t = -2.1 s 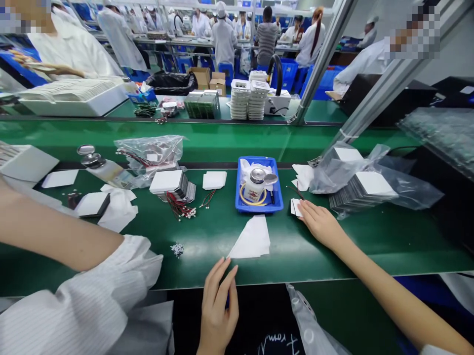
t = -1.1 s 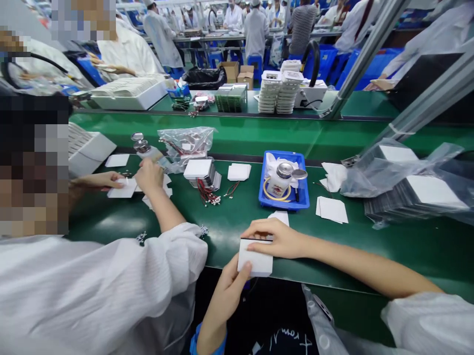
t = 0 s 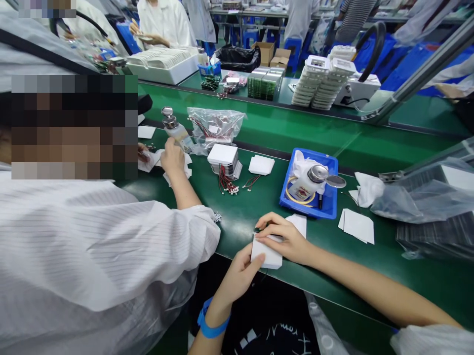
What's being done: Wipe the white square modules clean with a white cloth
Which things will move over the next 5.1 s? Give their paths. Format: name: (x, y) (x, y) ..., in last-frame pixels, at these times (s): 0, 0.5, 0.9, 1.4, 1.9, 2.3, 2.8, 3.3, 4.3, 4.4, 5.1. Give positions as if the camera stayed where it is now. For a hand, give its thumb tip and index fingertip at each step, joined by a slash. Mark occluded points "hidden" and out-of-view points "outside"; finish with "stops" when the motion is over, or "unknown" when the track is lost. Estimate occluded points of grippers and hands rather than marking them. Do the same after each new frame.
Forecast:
white square module: (267, 252) (260, 249) (255, 247) (259, 260) (262, 263) (261, 262) (262, 261) (261, 259) (262, 257) stops
left hand: (266, 251)/(273, 247) (263, 249)/(272, 255) (256, 248)/(265, 243) (257, 251)/(264, 264) (263, 262)/(267, 277) (263, 263)/(269, 278) (264, 262)/(270, 276) (264, 261)/(269, 275) (264, 262)/(272, 258) (266, 263)/(274, 257) (267, 262)/(273, 251)
right hand: (260, 239)/(256, 240) (264, 252)/(254, 250) (263, 260)/(254, 252) (266, 251)/(254, 247) (266, 258)/(252, 253) (265, 255)/(254, 253) (265, 253)/(255, 251) (265, 253)/(254, 251) (265, 255)/(263, 256) (267, 256)/(264, 258) (269, 254)/(266, 260)

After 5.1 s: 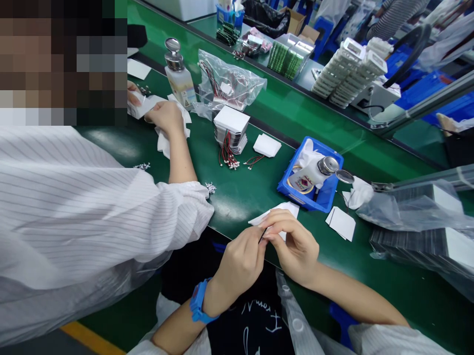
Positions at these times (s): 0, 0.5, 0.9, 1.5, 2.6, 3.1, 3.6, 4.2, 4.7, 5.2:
white square module: (263, 235) (265, 231) (265, 230) (267, 228) (259, 230) (245, 227) (219, 237) (210, 254) (212, 253) (233, 249)
white cloth: (284, 212) (284, 212) (284, 212) (284, 212) (284, 212) (284, 212) (284, 212) (284, 212) (284, 212) (261, 219)
thin white film strip: hidden hidden hidden hidden (263, 216) (260, 212) (249, 220) (219, 187) hidden hidden
left hand: (263, 239)/(270, 231) (264, 240)/(272, 229) (260, 238)/(271, 226) (263, 238)/(273, 225) (253, 229)/(264, 232) (234, 218)/(247, 226) (203, 229)/(220, 232) (191, 246)/(212, 249) (200, 245)/(216, 255) (228, 240)/(232, 244)
right hand: (270, 232)/(266, 237) (271, 231)/(268, 236) (263, 236)/(267, 233) (265, 230)/(267, 235) (271, 219)/(280, 222) (272, 209)/(283, 204) (269, 213)/(275, 208) (226, 188)/(231, 182) (206, 209)/(198, 192) (260, 225)/(256, 220)

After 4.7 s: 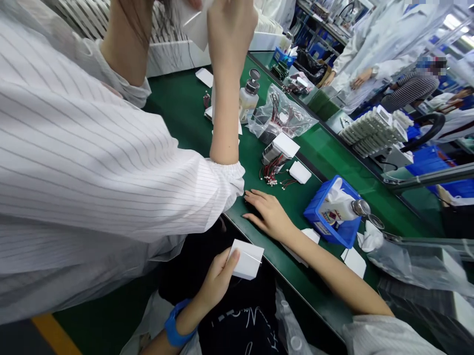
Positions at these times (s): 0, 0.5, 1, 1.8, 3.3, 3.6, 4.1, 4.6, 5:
white square module: (247, 259) (261, 261) (271, 262) stops
left hand: (241, 249)/(246, 262) (258, 251)/(258, 256) (269, 251)/(260, 230) stops
right hand: (246, 216)/(243, 199) (290, 244)/(288, 239) (285, 240)/(285, 238) (276, 242)/(274, 243) (271, 237)/(272, 242) (272, 238)/(273, 242) (272, 237)/(273, 242) (273, 237)/(273, 241) (277, 234)/(277, 239)

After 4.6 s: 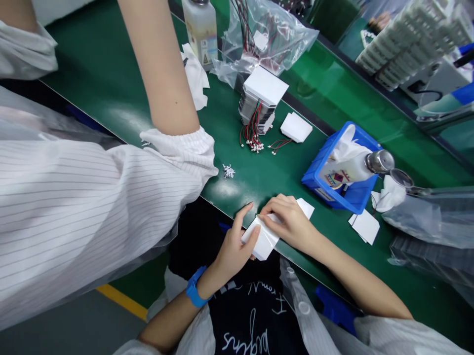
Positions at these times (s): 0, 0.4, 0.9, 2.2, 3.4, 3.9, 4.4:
white cloth: (299, 210) (303, 211) (411, 187) (404, 190) (415, 202) (314, 245) (281, 229)
right hand: (261, 213)/(262, 218) (265, 211)/(266, 216) (404, 160)/(401, 164) (393, 162)/(389, 166) (410, 173)/(410, 174) (318, 211)/(316, 219) (267, 214)/(265, 217)

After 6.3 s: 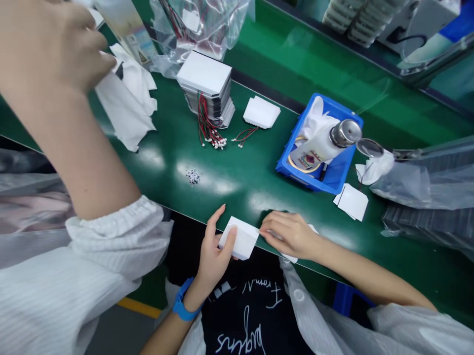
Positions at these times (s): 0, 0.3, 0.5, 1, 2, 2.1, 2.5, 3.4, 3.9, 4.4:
white cloth: (292, 250) (294, 249) (294, 251) (295, 250) (291, 248) (289, 245) (287, 246) (283, 245) (284, 245) (283, 239)
right hand: (265, 232)/(262, 233) (267, 231)/(262, 234) (266, 232)/(263, 235) (266, 232)/(264, 235) (264, 230)/(263, 232) (265, 227)/(264, 228) (264, 229)/(263, 231) (265, 231)/(262, 231) (265, 230)/(263, 231) (268, 219)/(267, 222)

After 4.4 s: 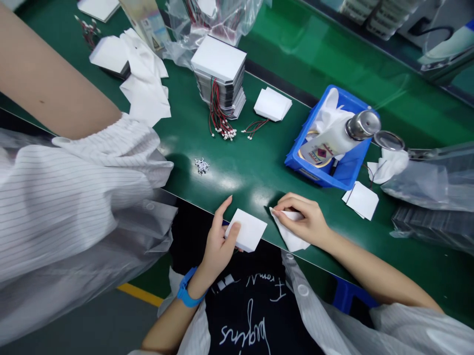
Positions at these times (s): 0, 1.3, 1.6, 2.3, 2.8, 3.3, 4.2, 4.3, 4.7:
white square module: (247, 230) (270, 108) (274, 107) (286, 104) (273, 105) stops
white cloth: (292, 232) (300, 240) stops
white square module: (362, 199) (362, 199) (362, 199) (362, 199) (362, 199) (353, 196) (269, 237) (261, 231) (263, 222)
left hand: (238, 221)/(231, 200) (266, 101)/(259, 89) (275, 105)/(268, 93) (172, 106)/(196, 87) (296, 112)/(285, 79) (304, 107)/(296, 81) (275, 240)/(277, 247) (267, 234)/(271, 240) (269, 221)/(269, 227)
right hand: (276, 211)/(275, 214) (276, 214)/(276, 219) (276, 214)/(276, 219) (276, 215)/(276, 219) (299, 212)/(292, 201) (351, 210)/(353, 194) (264, 220)/(245, 207) (257, 216)/(238, 206) (257, 205)/(244, 204)

